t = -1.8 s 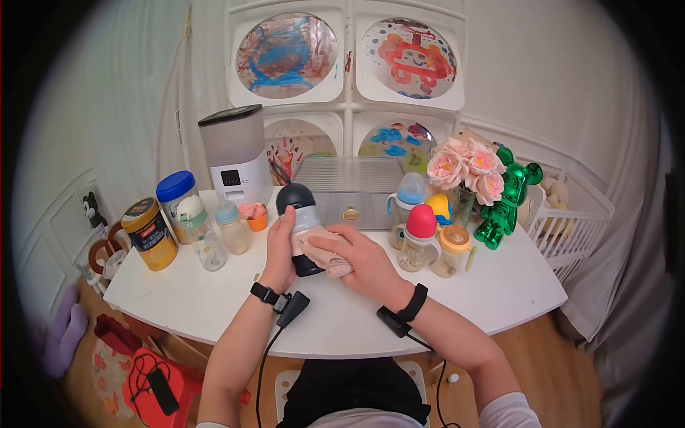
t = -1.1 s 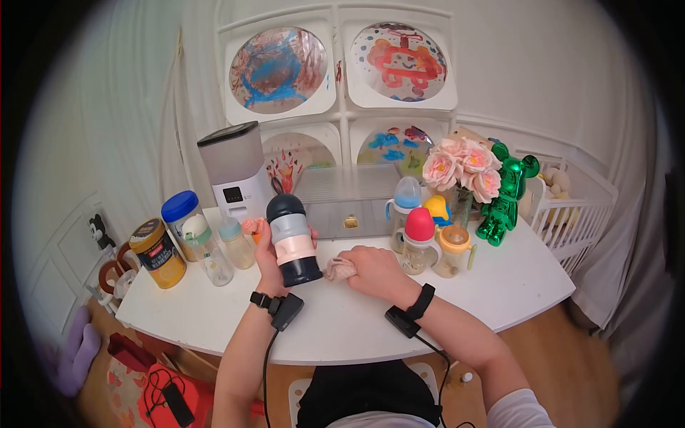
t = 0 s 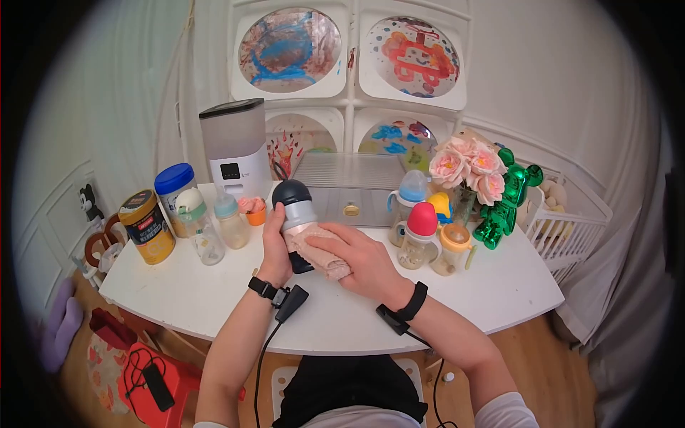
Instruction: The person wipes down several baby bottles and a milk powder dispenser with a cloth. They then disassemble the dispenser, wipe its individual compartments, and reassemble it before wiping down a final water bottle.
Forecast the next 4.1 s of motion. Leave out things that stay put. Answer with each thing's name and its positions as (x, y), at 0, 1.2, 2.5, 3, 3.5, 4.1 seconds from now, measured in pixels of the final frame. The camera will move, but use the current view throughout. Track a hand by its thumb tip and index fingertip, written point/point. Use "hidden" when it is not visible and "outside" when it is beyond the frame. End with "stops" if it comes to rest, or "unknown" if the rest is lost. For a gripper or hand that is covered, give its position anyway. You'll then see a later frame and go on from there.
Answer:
stacked milk powder dispenser with navy lid: (300, 225) (315, 235) (297, 228) (295, 221) (290, 221) (324, 225)
pale pink cloth: (320, 253) (368, 208) (339, 264) (340, 267) (336, 276) (324, 290)
left hand: (278, 203)/(296, 203) (311, 213)/(314, 201) (269, 201)/(305, 198) (278, 197)/(296, 195) (304, 211)/(279, 196) (338, 233)/(323, 211)
right hand: (332, 265)/(314, 239) (368, 227)/(370, 195) (350, 267)/(338, 251) (350, 269)/(341, 246) (348, 283)/(346, 270) (340, 295)/(334, 281)

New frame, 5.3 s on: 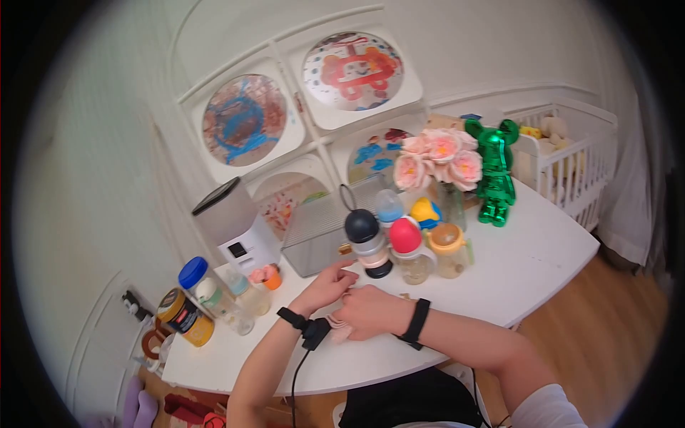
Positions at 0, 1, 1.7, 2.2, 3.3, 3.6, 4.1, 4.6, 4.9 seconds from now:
pale pink cloth: (339, 328) (337, 327) (339, 320) (351, 318) (367, 334) stops
clear water bottle with green and white lid: (225, 307) (223, 306) (274, 300) (299, 277) (304, 280) (307, 288) (311, 288) (305, 290) (305, 290)
left hand: (355, 277)/(354, 263) (226, 297)/(197, 292) (236, 279)/(271, 276) (268, 261)/(294, 254) (272, 271)/(296, 262) (274, 272)/(293, 262) (282, 276)/(302, 263) (262, 277)/(302, 265) (265, 277)/(300, 269)
right hand: (352, 332)/(346, 321) (353, 328)/(346, 319) (355, 323)/(348, 312) (341, 307)/(361, 290) (327, 321)/(326, 299) (332, 335)/(331, 307) (329, 327)/(321, 304) stops

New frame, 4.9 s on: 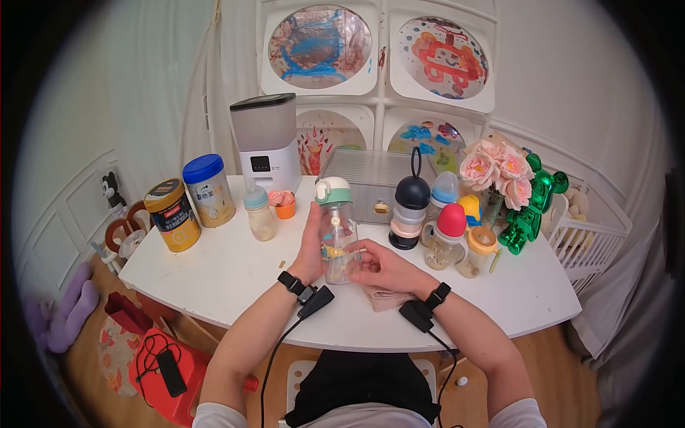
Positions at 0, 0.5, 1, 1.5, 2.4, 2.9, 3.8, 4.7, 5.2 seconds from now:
left hand: (306, 201)/(340, 208) (326, 206)/(336, 200) (331, 209)/(334, 201) (334, 210)/(337, 203) (339, 215)/(341, 203) (337, 212)/(338, 202) (334, 211)/(345, 201) (330, 210)/(348, 203) (328, 209)/(348, 202)

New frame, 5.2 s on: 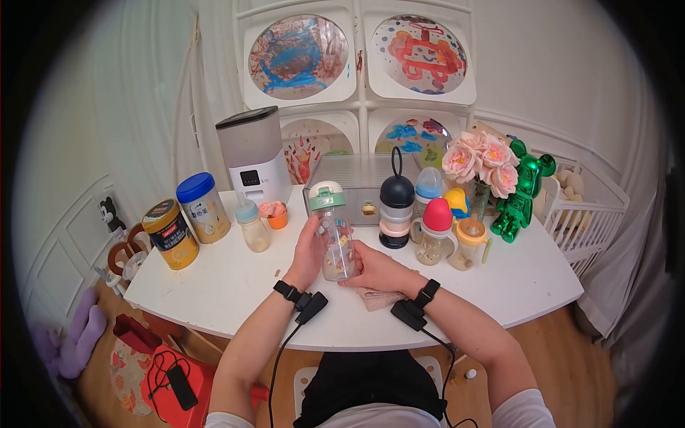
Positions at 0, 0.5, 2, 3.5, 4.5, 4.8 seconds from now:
clear water bottle with green and white lid: (334, 231) (334, 232) (335, 229) (336, 228) (325, 223) (316, 220)
left hand: (314, 216)/(334, 207) (314, 216)/(333, 207) (331, 224)/(330, 207) (316, 214)/(331, 205) (313, 210)/(326, 210) (300, 209)/(320, 208)
right hand: (344, 285)/(342, 251) (343, 285)/(342, 252) (342, 284)/(343, 249) (338, 287)/(345, 241) (348, 278)/(345, 240) (390, 324)/(351, 275)

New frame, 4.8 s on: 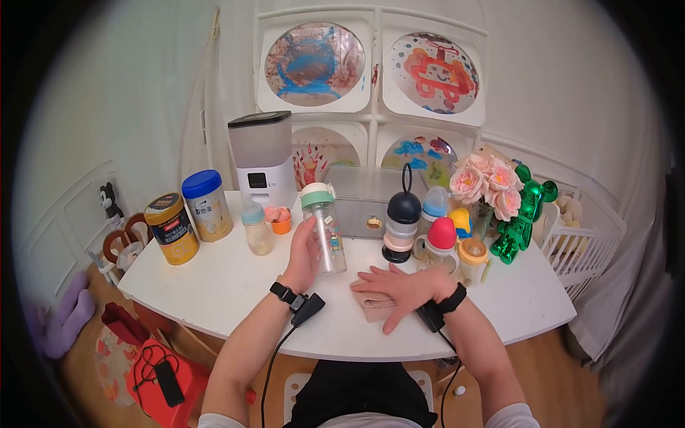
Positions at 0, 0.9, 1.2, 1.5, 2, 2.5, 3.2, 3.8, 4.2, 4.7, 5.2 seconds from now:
pale pink cloth: (376, 304) (390, 225) (366, 234) (339, 260) (357, 286) (391, 225) (364, 234) (347, 265) (350, 269) (349, 283) (371, 234)
clear water bottle with green and white lid: (323, 229) (357, 248) (349, 239) (329, 228) (314, 228) (343, 246) (342, 247) (318, 232) (311, 232) (315, 229) (323, 231)
left hand: (308, 217)/(328, 217) (360, 246)/(349, 214) (352, 239)/(335, 203) (313, 218)/(315, 204) (287, 213)/(314, 211) (340, 233)/(342, 218) (349, 238)/(341, 219) (300, 216)/(321, 217) (288, 215)/(316, 219) (286, 213)/(318, 215) (300, 213)/(322, 217)
right hand: (389, 336)/(353, 285) (380, 244)/(394, 200) (372, 252)/(364, 213) (356, 277)/(327, 249) (370, 289)/(344, 276) (394, 240)/(392, 203) (374, 253)/(362, 216) (365, 279)/(333, 256) (368, 281)/(336, 267) (365, 292)/(335, 279) (375, 254)/(367, 225)

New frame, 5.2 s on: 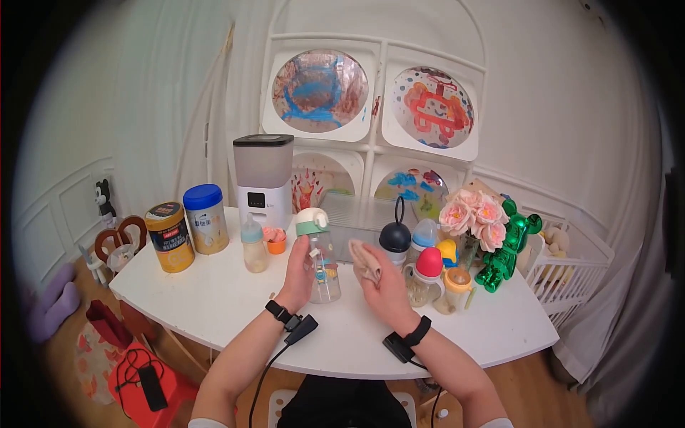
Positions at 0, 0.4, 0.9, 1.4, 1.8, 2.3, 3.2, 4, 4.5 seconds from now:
pale pink cloth: (364, 260) (373, 257) (345, 275) (338, 290) (335, 295) (347, 304) (353, 270) (339, 288) (356, 290)
clear water bottle with green and white lid: (319, 255) (341, 277) (325, 265) (310, 255) (309, 257) (312, 258) (331, 269) (303, 251) (314, 256)
left hand: (298, 236)/(319, 241) (343, 262)/(344, 253) (315, 243)/(325, 247) (300, 237)/(314, 245) (291, 238)/(317, 250) (290, 234)/(317, 244) (322, 248)/(334, 250) (294, 235)/(310, 242) (300, 237)/(316, 245)
right hand: (366, 278)/(361, 251) (372, 272)/(374, 237) (355, 294)/(337, 266) (351, 305)/(326, 285) (350, 308)/(325, 292) (359, 309)/(347, 300) (359, 287)/(346, 254) (352, 306)/(327, 279) (363, 298)/(350, 281)

